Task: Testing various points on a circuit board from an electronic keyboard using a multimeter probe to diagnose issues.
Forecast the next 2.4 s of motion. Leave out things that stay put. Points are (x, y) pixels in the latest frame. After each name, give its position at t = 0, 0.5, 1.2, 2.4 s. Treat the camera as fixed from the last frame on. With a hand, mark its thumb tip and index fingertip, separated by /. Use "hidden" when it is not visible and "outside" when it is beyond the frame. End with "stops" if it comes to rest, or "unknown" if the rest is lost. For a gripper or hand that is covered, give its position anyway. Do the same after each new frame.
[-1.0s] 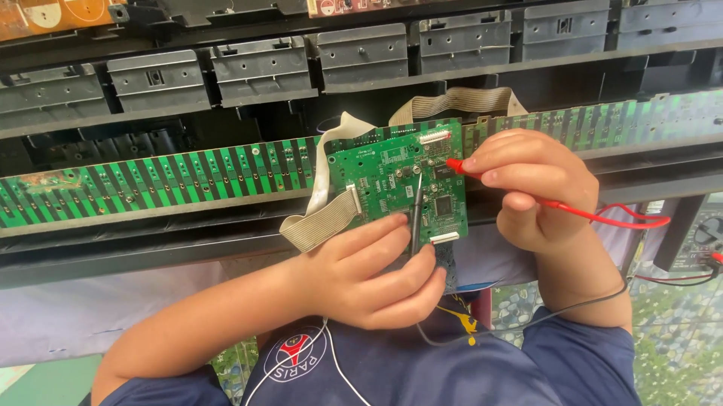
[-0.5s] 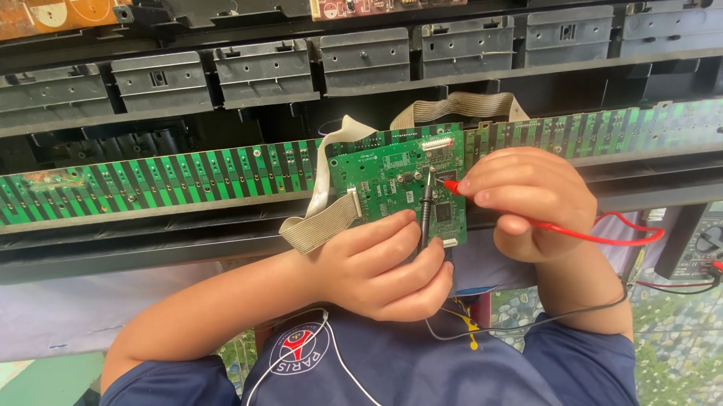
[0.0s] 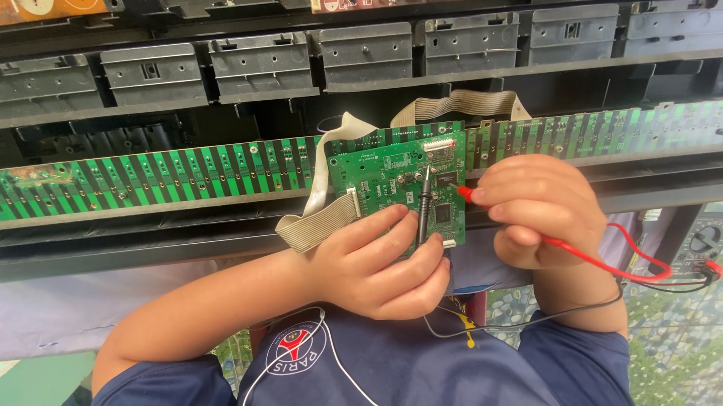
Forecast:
red multimeter probe: (505, 217) (504, 221) (489, 206) (500, 187)
left hand: (443, 254)/(443, 258) (443, 254)/(441, 258) (441, 261)/(436, 269) (437, 262)/(433, 274)
right hand: (501, 228)/(500, 213) (495, 228)/(498, 214) (486, 215)/(490, 204) (504, 192)/(501, 185)

